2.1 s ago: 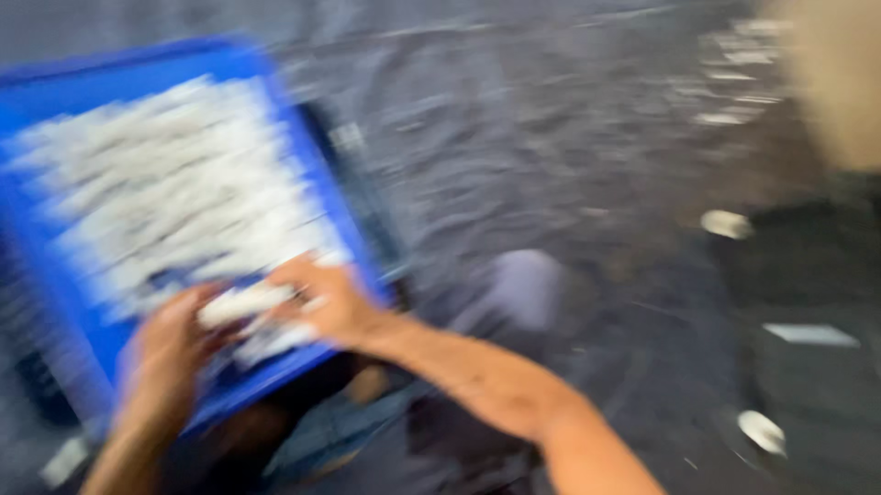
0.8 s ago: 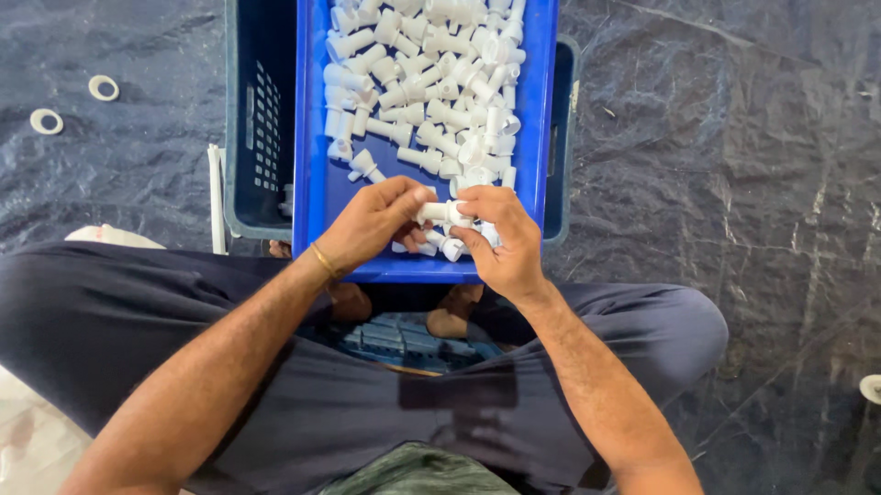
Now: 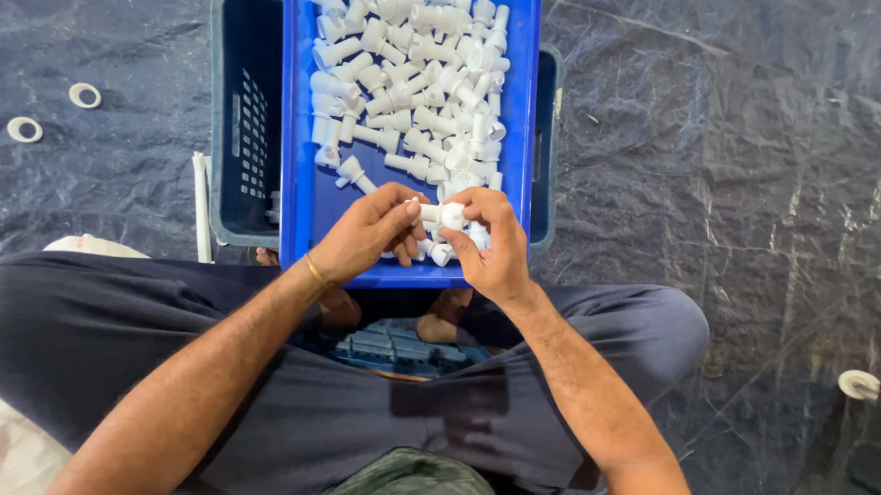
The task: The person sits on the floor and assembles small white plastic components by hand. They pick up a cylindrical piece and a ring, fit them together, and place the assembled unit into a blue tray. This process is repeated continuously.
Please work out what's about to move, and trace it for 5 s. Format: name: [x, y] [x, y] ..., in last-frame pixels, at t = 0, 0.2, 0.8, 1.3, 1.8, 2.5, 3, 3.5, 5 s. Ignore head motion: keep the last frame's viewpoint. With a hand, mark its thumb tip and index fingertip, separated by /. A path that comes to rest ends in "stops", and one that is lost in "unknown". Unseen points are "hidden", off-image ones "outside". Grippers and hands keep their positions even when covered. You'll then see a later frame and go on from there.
white plastic tap body: [440, 214] [437, 213] [431, 216] [430, 209] [539, 152] hidden hidden hidden hidden
white plastic tap body: hidden hidden hidden hidden hidden [410, 228] [424, 197] stops
white plastic ring: [414, 210] [412, 214] [433, 216] [419, 208] [532, 146] hidden hidden hidden hidden
white plastic ring: hidden hidden hidden hidden hidden hidden [379, 205] [387, 201] [413, 204]
left hand: [414, 204]/[426, 207] [415, 216]/[421, 199] [418, 224]/[422, 211] [409, 212]/[420, 205] [404, 191]/[399, 177] [372, 225]/[381, 211] [400, 177]/[400, 183] [422, 206]/[419, 180] [422, 205]/[426, 198]
right hand: [446, 233]/[472, 215] [445, 223]/[475, 202] [447, 220]/[472, 204] [442, 228]/[466, 206] [540, 175]/[566, 159] [422, 222]/[413, 209] [431, 217]/[433, 188] [440, 203]/[437, 184] [439, 215]/[455, 191]

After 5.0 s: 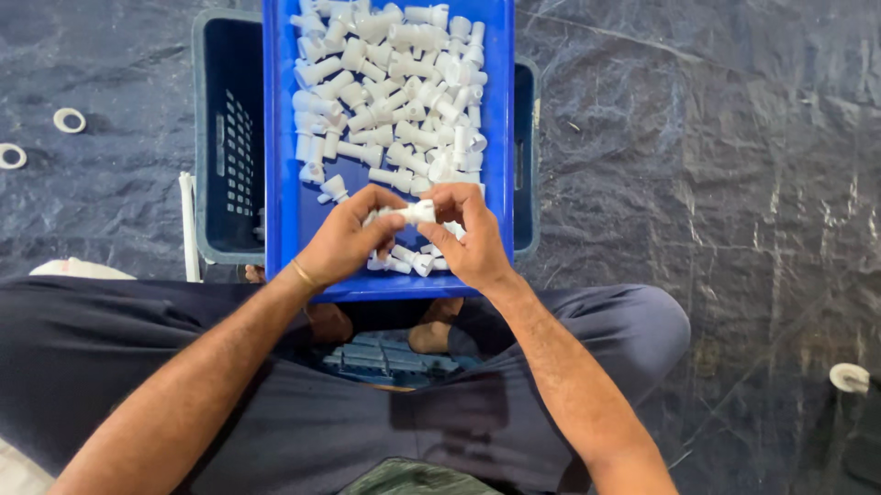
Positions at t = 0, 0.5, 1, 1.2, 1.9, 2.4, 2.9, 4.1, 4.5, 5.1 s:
white plastic tap body: [412, 213] [532, 167] hidden hidden hidden hidden hidden hidden hidden hidden
white plastic tap body: hidden hidden [390, 213] [384, 241] [381, 223] [397, 216] [409, 216] [399, 217] [400, 219] [406, 228]
white plastic ring: [399, 216] [524, 167] hidden hidden hidden hidden hidden hidden hidden hidden
white plastic ring: hidden hidden hidden hidden hidden [371, 212] [380, 209] [374, 214] [375, 213] [378, 231]
left hand: [408, 216]/[411, 209] [392, 273]/[359, 251] [392, 221]/[364, 230] [380, 221]/[374, 244] [362, 199]/[377, 198] [390, 214]/[392, 193] [389, 202]/[402, 205] [396, 220]/[396, 208] [400, 223]/[398, 206] [381, 207]/[399, 214]
right hand: [425, 225]/[439, 201] [545, 158]/[570, 146] [397, 249]/[401, 214] [359, 260]/[374, 222] [382, 236]/[385, 209] [417, 231]/[413, 203] [425, 229]/[422, 203] [415, 230]/[426, 217] stops

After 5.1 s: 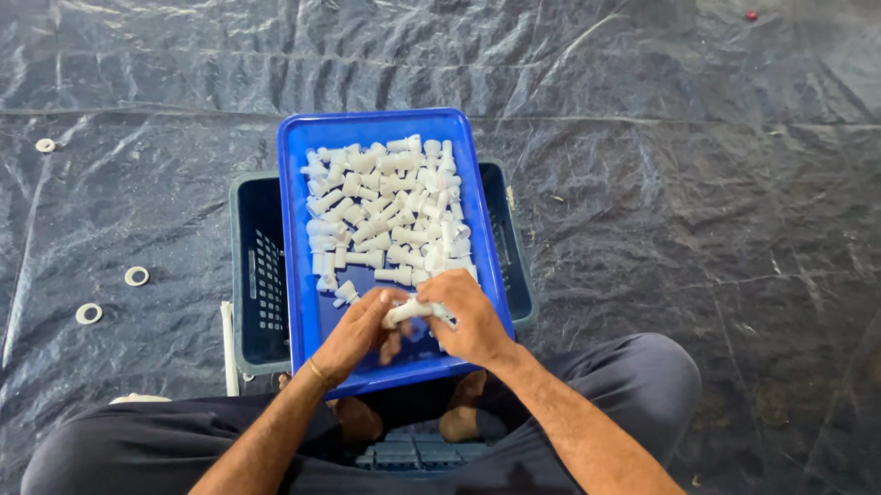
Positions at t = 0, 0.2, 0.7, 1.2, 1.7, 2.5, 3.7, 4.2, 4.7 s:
white plastic tap body: [414, 312] [405, 313] [376, 328] [394, 319] [394, 318] [391, 326] [407, 329] [417, 325] [535, 219]
white plastic ring: [391, 319] [379, 324] [350, 337] hidden hidden [382, 335] hidden [398, 327] [529, 206]
left hand: [390, 297]/[407, 301] [384, 293]/[396, 297] [355, 295]/[371, 297] [378, 311]/[380, 300] [380, 293]/[394, 318] [380, 297]/[396, 324] [402, 327]/[391, 298] [415, 340]/[392, 289] [401, 320]/[391, 307]
right hand: [423, 318]/[425, 296] [411, 327]/[416, 305] [391, 331]/[396, 319] [393, 333]/[403, 300] [420, 332]/[405, 325] [414, 328]/[404, 319] [417, 313]/[420, 307] [431, 296]/[422, 306] [538, 217]/[549, 213]

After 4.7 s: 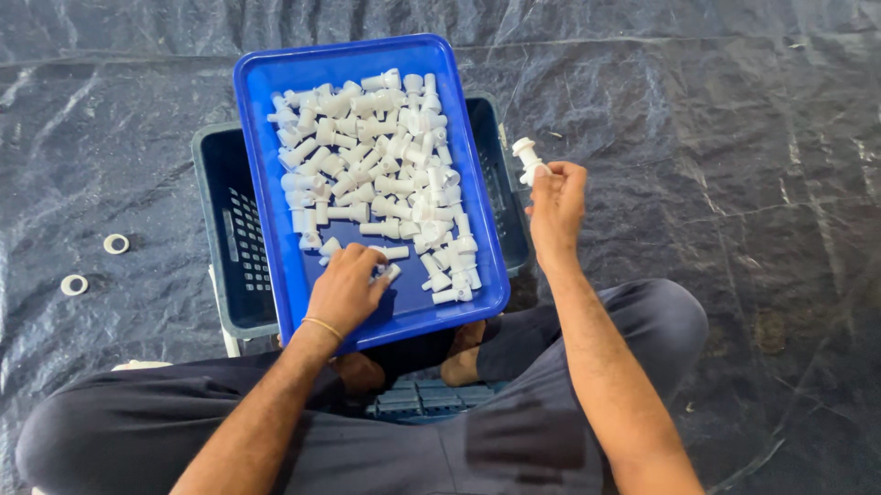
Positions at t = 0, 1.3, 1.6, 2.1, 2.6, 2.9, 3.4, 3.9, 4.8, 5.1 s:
white plastic tap body: hidden [526, 162] [545, 152] [576, 135] [579, 142] [573, 168] [548, 172] [536, 181] [476, 223] [441, 242]
handful of white plastic rings: hidden hidden hidden hidden hidden hidden hidden outside [379, 302] [375, 307]
left hand: [394, 275]/[383, 262] outside outside outside [232, 480]/[229, 470] [216, 465]/[210, 460] [239, 449]/[227, 445] outside [381, 292]/[379, 285] [374, 290]/[369, 279]
right hand: [533, 158]/[545, 153] [517, 183]/[528, 161] [545, 138]/[556, 118] [544, 133]/[554, 111] [553, 140]/[566, 121] [560, 175]/[572, 155] [539, 187]/[550, 164] [527, 203]/[542, 181] [468, 243]/[475, 212] [441, 265]/[443, 233]

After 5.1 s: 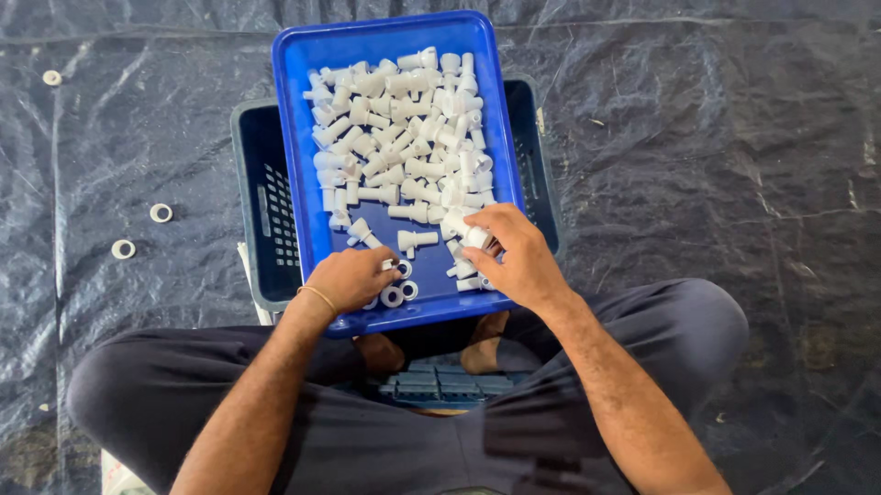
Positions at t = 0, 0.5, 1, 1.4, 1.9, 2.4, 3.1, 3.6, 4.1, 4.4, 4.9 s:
white plastic tap body: [468, 230] [436, 260] [436, 253] [437, 252] [426, 256] [439, 250] [439, 247] [444, 243] [438, 247] [436, 247] [437, 255]
white plastic ring: hidden [403, 271] [413, 248] [411, 248] [410, 252] [414, 248] [410, 247] [416, 242] [413, 248] [413, 247] [418, 260]
left hand: [399, 273]/[394, 262] [413, 287]/[418, 265] [414, 261]/[419, 243] [412, 250]/[428, 246] [398, 233]/[422, 274] [420, 264]/[429, 234] [406, 257]/[410, 237] [415, 265]/[417, 243] [405, 240]/[413, 224] [418, 258]/[420, 231] [414, 249]/[426, 242]
right hand: [466, 253]/[471, 221] [446, 280]/[442, 250] [447, 277]/[442, 247] [452, 272]/[444, 246] [452, 278]/[436, 263] [456, 251]/[452, 237] [458, 244]/[456, 237] [452, 256]/[457, 237] [449, 263]/[453, 240] [451, 257]/[456, 237] [448, 266]/[456, 239]

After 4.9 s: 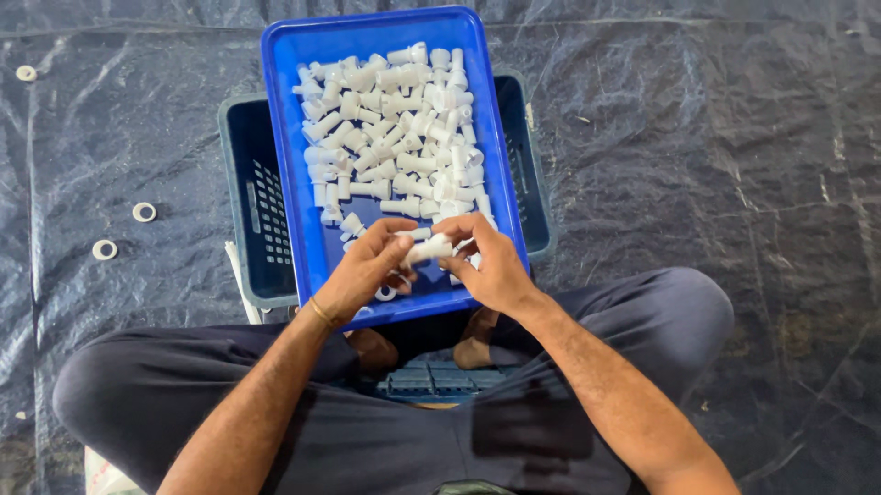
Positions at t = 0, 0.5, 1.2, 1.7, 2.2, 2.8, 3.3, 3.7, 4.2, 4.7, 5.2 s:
white plastic tap body: [429, 249] [431, 251] [434, 248] [542, 171] hidden hidden hidden hidden hidden hidden hidden
white plastic tap body: [416, 234] [416, 234] [416, 234] [416, 234] [424, 245] [458, 233] [439, 241] [423, 240] [434, 236] stops
white plastic ring: [410, 254] [409, 258] [419, 252] [552, 178] hidden hidden hidden hidden hidden hidden hidden
left hand: [406, 243]/[418, 237] [403, 238]/[420, 248] [411, 247]/[420, 243] [417, 258]/[418, 237] [424, 260]/[429, 240] [408, 256]/[405, 248] [404, 228]/[420, 232] [398, 223]/[409, 240] [406, 237]/[410, 226] [403, 233]/[414, 229] [411, 252]/[409, 233]
right hand: [441, 260]/[448, 233] [441, 260]/[451, 238] [438, 261]/[455, 235] [532, 181]/[553, 170] [442, 259]/[445, 219] [445, 252]/[457, 211] [442, 259]/[438, 232] [455, 256]/[432, 240] [442, 253]/[443, 225] [443, 257]/[445, 230] [456, 231]/[448, 234]

